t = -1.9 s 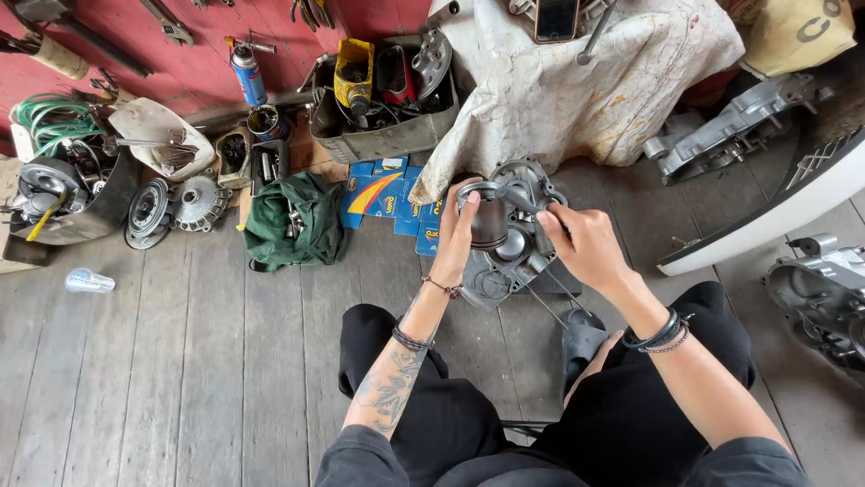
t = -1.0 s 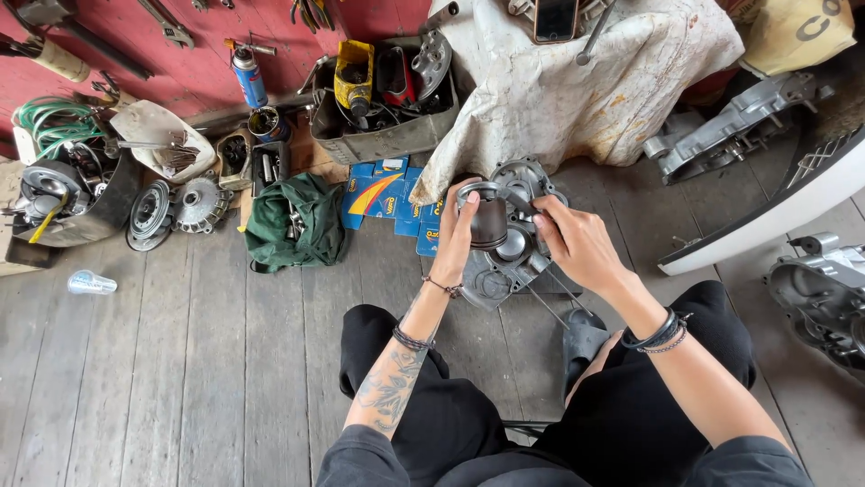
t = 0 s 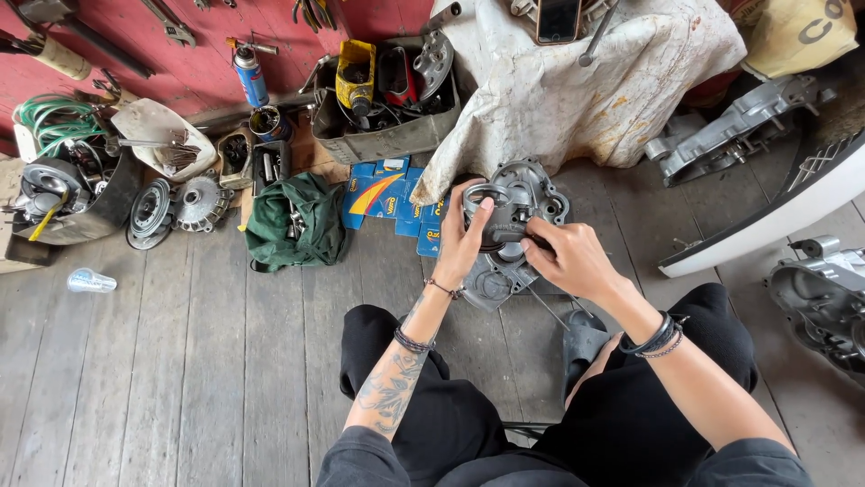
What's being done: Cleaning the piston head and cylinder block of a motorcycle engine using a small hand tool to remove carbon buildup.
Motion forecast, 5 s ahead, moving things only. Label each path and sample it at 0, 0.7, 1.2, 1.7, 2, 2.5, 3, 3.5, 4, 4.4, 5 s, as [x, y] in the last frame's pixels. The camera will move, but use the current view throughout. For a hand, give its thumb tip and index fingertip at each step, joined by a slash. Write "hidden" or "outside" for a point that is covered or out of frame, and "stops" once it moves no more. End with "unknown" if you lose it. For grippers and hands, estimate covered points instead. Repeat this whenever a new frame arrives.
small flat dark scraping tool: [511, 234] [524, 229] [521, 229] [519, 229] [507, 252] [509, 249] [510, 246] [523, 231] stops
left hand: [488, 200]/[483, 181] [503, 212]/[484, 199] [500, 208]/[480, 194] [499, 205]/[489, 194] [500, 207]/[488, 196] [494, 201]/[488, 196] [484, 197]/[486, 195] [492, 201]/[491, 197] stops

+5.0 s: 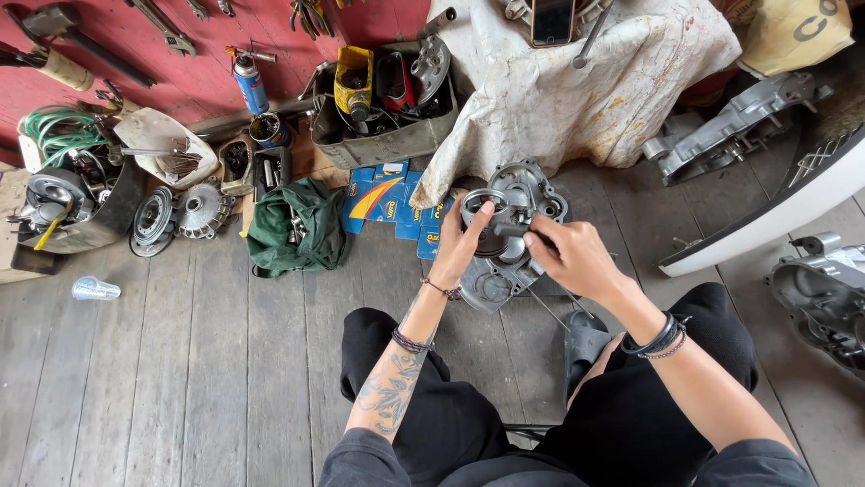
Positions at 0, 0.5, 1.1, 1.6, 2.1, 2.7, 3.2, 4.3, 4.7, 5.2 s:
silver metal piston: [487, 222] [485, 221] [485, 221] [481, 218] [470, 210] stops
left hand: [490, 205]/[488, 201] [491, 205]/[487, 200] [498, 209]/[487, 202] [496, 207]/[483, 196] [439, 180]/[477, 191] [449, 181]/[479, 198] stops

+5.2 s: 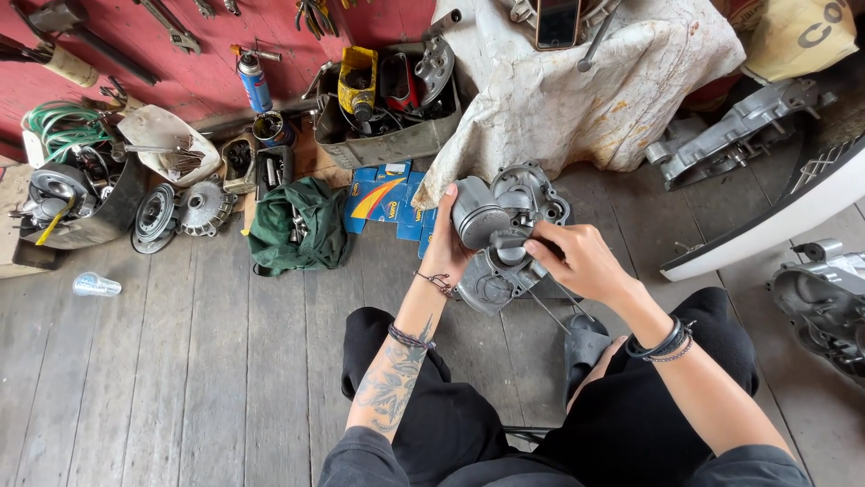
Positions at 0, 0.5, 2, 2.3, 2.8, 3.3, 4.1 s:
right hand: [531, 242]/[539, 252] [529, 240]/[537, 252] [527, 239]/[539, 253] [522, 246]/[532, 258] [522, 248]/[531, 258] [516, 253]/[531, 267] [531, 235]/[541, 250]

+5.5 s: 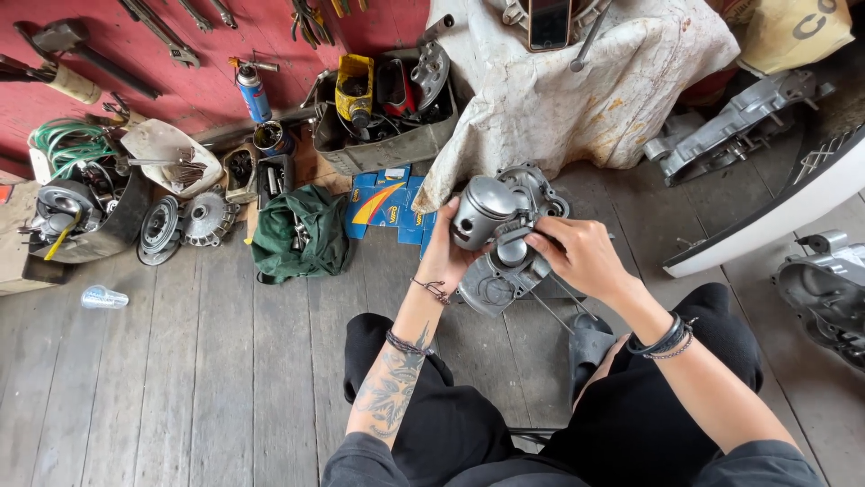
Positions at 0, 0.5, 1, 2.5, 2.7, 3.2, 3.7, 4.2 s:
silver metal piston: [484, 212] [495, 216] [494, 217] [491, 221] [498, 227] [495, 220] [495, 221] [488, 215]
small flat dark scraping tool: [516, 235] [534, 232] [534, 229] [542, 226] [554, 236] [554, 236] [551, 236] [543, 221]
left hand: [456, 193]/[482, 208] [467, 211]/[482, 210] [473, 205]/[488, 204] [489, 213]/[495, 205] [502, 219]/[500, 212] [500, 213]/[490, 195] [505, 219]/[497, 196] [502, 218]/[489, 191]

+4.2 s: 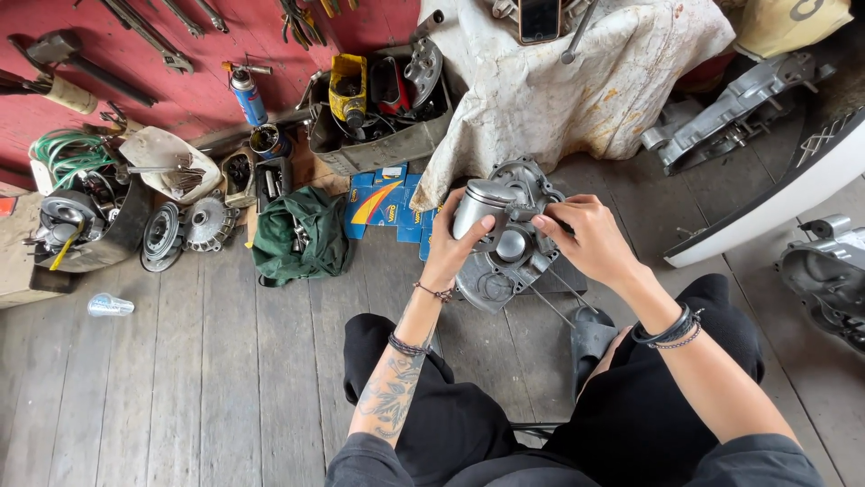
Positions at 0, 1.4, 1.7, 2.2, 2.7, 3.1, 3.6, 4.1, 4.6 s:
small flat dark scraping tool: [537, 216] [524, 224] [523, 223] [511, 234] [511, 232] [514, 228] [525, 218] [532, 210] [532, 209]
left hand: [494, 215]/[481, 188] [515, 235]/[494, 187] [516, 236]/[498, 188] [521, 240]/[490, 187] [515, 240]/[487, 190] [517, 237]/[487, 193] [515, 241]/[488, 190] [507, 235]/[492, 188] [506, 235]/[489, 189]
right hand: [536, 219]/[545, 231] [530, 227]/[547, 232] [534, 227]/[551, 233] [523, 237]/[543, 246] [524, 235]/[545, 247] [524, 233]/[546, 246] [533, 225]/[558, 241] [542, 216]/[553, 221] [545, 216]/[558, 229]

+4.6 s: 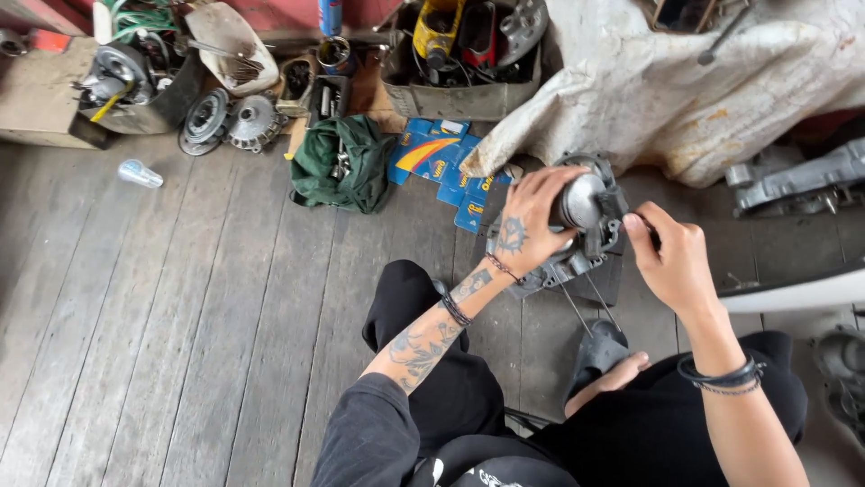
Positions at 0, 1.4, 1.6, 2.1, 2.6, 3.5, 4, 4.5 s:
silver metal piston: [578, 202] [564, 206] [562, 210] [572, 219] [601, 244] [585, 237] [582, 216] [559, 192]
small flat dark scraping tool: [618, 207] [593, 230] [576, 245] [583, 243] [621, 255] [602, 251] [606, 236] [576, 221]
left hand: [579, 225]/[584, 172] [572, 181]/[581, 173] [576, 184]/[583, 176] [594, 191]/[590, 186] [631, 213]/[602, 209] [596, 195]/[595, 193] [581, 190]/[596, 172] [550, 170]/[556, 162]
right hand: [630, 219]/[636, 237] [606, 229]/[620, 243] [590, 246]/[606, 255] [597, 248]/[610, 259] [627, 261]/[643, 252] [604, 262]/[619, 264] [608, 247]/[624, 261] [576, 228]/[590, 237]

